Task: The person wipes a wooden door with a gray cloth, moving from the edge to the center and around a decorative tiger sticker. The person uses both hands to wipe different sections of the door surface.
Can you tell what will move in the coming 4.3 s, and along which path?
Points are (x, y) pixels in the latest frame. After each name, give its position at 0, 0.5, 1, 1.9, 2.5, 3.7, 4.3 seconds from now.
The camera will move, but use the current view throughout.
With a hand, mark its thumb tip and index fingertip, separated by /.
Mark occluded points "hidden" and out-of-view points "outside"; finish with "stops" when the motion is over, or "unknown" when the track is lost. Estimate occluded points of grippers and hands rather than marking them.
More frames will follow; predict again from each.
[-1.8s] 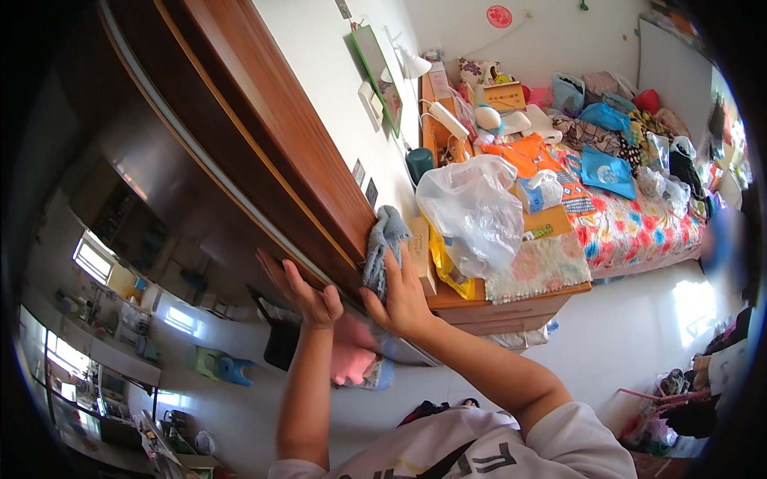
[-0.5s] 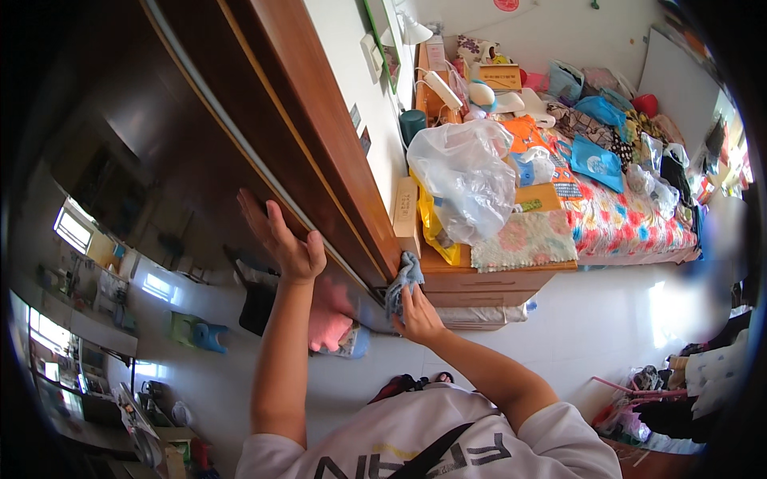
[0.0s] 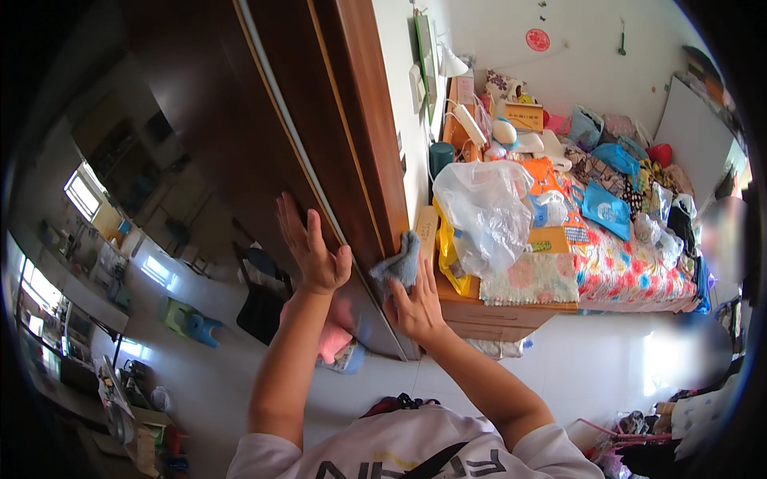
gray cleaning cloth: (399, 262) (359, 89) (244, 5) (388, 269) (395, 300) (373, 217) (393, 304)
left hand: (347, 247)/(311, 205) (347, 248)/(316, 205) (345, 247)/(322, 205) (321, 248)/(324, 217) (317, 257)/(332, 231) (314, 262)/(306, 230) (319, 278)/(318, 249)
right hand: (391, 299)/(389, 279) (345, 154)/(344, 96) (270, 36)/outside (377, 296)/(384, 292) (381, 318)/(384, 308) (341, 238)/(345, 211) (381, 323)/(376, 302)

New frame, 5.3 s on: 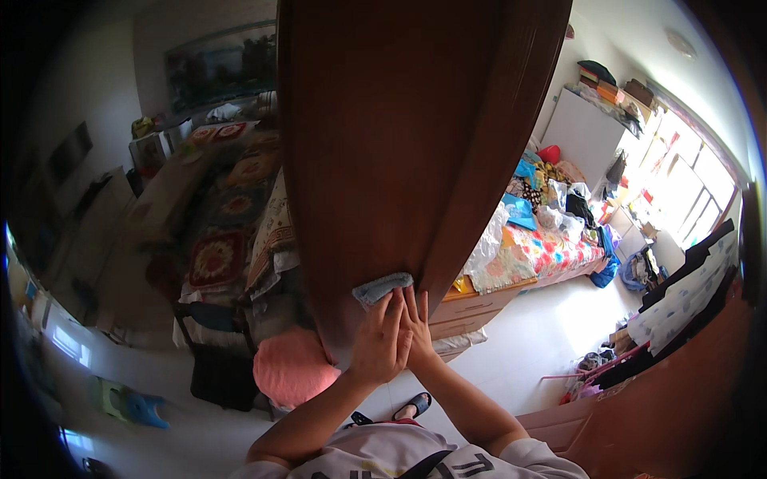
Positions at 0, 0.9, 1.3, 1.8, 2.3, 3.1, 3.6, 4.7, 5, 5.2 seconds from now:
gray cleaning cloth: (382, 289) (459, 96) (336, 46) (313, 238) (317, 239) (356, 346) (396, 257) (327, 314) (331, 299) (391, 299)
left hand: (408, 331)/(400, 296) (483, 172)/(482, 109) (399, 93)/(383, 21) (344, 254)/(296, 225) (355, 273)/(332, 240) (370, 357)/(385, 345) (412, 290)/(423, 262) (349, 328)/(323, 311) (353, 321)/(343, 301) (399, 322)/(410, 307)
right hand: (378, 330)/(378, 299) (451, 228)/(491, 200) (431, 236)/(488, 202) (439, 234)/(494, 205) (448, 234)/(493, 203) (476, 235)/(496, 203) (474, 236)/(494, 204) (478, 233)/(499, 201) stops

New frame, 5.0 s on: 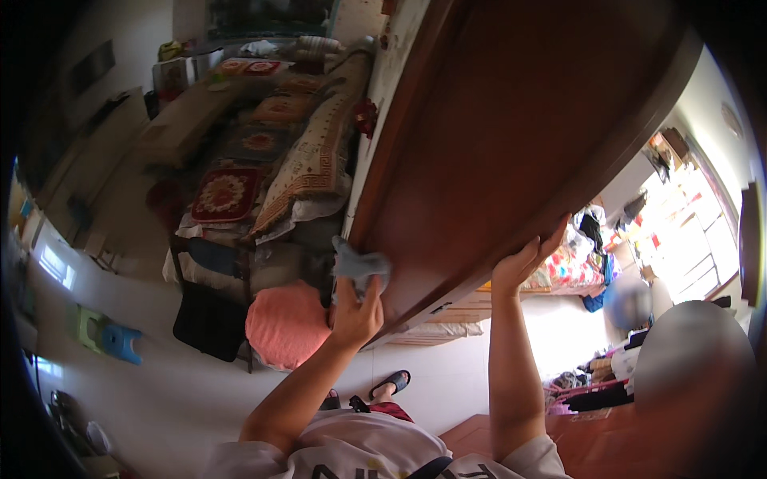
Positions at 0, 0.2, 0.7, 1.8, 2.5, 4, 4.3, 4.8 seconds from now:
gray cleaning cloth: (360, 266) (421, 279) (349, 331) (559, 372) (648, 431) hidden hidden (706, 391)
left hand: (377, 294)/(373, 271) (425, 304)/(440, 291) (352, 343)/(370, 333) (549, 377)/(569, 368) (634, 436)/(646, 435) unknown
right hand: (536, 237)/(561, 214) (537, 240)/(562, 216) (502, 250)/(540, 212) (592, 402)/(611, 399) (617, 471)/(627, 477) (611, 475)/outside (614, 473)/(625, 478) (619, 471)/(630, 477)

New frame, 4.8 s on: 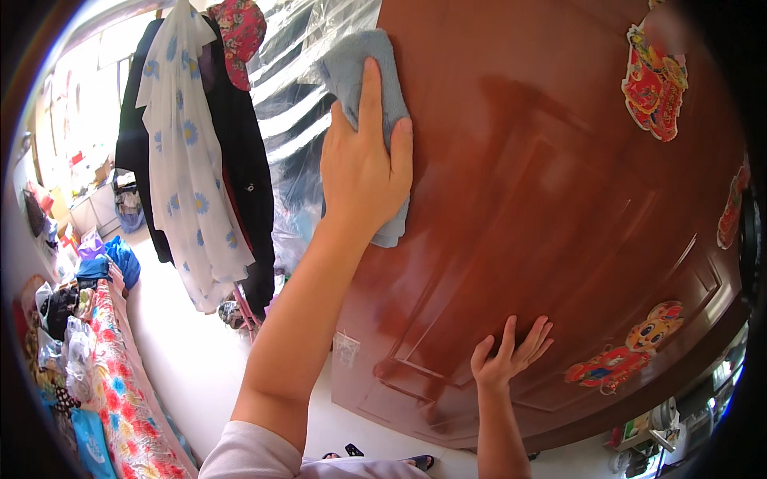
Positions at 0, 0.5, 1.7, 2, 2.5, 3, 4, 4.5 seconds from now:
gray cleaning cloth: (366, 102) (353, 212) (357, 345) (389, 345) (346, 297) (343, 295) (418, 105) (471, 124)
left hand: (403, 127)/(369, 70) (366, 213)/(341, 176) (385, 368)/(369, 345) (406, 375)/(404, 353) (344, 308)/(338, 285) (346, 299)/(331, 274) (496, 156)/(496, 78) (490, 108)/(502, 46)

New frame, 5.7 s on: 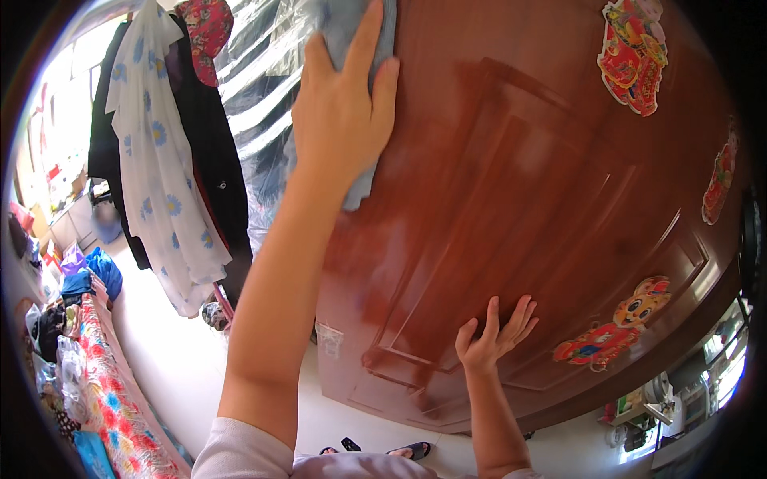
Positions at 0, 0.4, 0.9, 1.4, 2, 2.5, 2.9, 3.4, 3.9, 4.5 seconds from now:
gray cleaning cloth: (354, 60) (328, 247) (343, 254) (400, 49) (405, 261) (391, 351) (355, 298) (384, 360) (448, 225) (539, 216)
left hand: (393, 70)/(381, 13) (355, 274)/(336, 244) (370, 285)/(364, 256) (463, 80)/(472, 18) (434, 302)/(446, 280) (394, 372)/(392, 370) (375, 321)/(368, 300) (386, 380)/(389, 373) (465, 270)/(476, 231) (543, 260)/(574, 231)
right hand: (479, 319)/(497, 294) (482, 318)/(499, 294) (482, 318)/(498, 292) (481, 318)/(497, 294) (482, 316)/(499, 292) (488, 315)/(507, 290) (487, 315)/(507, 290) (483, 317)/(501, 291) (476, 322)/(484, 297) (496, 350)/(511, 323)

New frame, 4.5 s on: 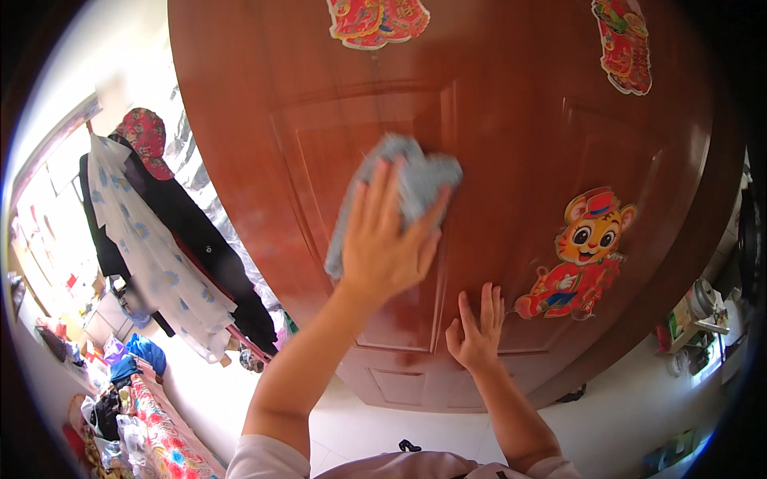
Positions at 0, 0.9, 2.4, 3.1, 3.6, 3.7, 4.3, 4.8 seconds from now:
gray cleaning cloth: (401, 189) (498, 165) (468, 287) (455, 355) (526, 150) (541, 133) (439, 241) (471, 348)
left hand: (432, 227)/(446, 187) (509, 208)/(539, 166) (480, 310)/(491, 288) (445, 367)/(450, 359) (531, 189)/(562, 131) (546, 153)/(573, 88) (468, 267)/(448, 223) (476, 365)/(470, 359)
right hand: (460, 322)/(461, 293) (523, 305)/(530, 282) (527, 306)/(531, 280) (526, 311)/(531, 280) (526, 304)/(530, 278) (527, 302)/(532, 278) (528, 303)/(538, 278) (530, 301)/(544, 277)

